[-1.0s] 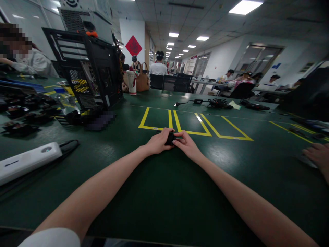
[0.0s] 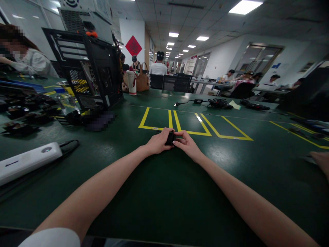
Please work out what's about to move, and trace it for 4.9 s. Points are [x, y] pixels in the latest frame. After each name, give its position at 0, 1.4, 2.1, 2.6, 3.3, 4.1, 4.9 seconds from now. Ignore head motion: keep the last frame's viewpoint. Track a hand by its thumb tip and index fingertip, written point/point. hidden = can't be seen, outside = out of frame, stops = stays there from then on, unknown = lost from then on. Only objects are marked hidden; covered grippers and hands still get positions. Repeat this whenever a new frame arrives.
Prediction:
left hand: [172, 147]/[174, 132] [173, 147]/[174, 132] [173, 147]/[175, 132] [173, 147]/[174, 132] [173, 147]/[175, 132] [173, 147]/[174, 131] [170, 143]/[168, 129]

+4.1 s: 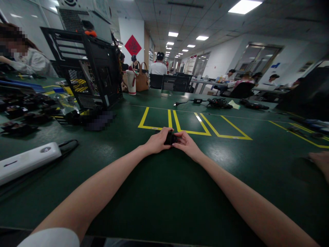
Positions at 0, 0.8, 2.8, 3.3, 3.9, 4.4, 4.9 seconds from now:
small black plastic component: [170, 138] [164, 135] hidden [163, 133] [164, 135] stops
left hand: [172, 147]/[174, 131] [169, 143]/[167, 128] unknown
right hand: [175, 145]/[176, 136] [179, 146]/[179, 136] [186, 155]/[185, 152] [166, 131]/[165, 131] [170, 140]/[169, 132] stops

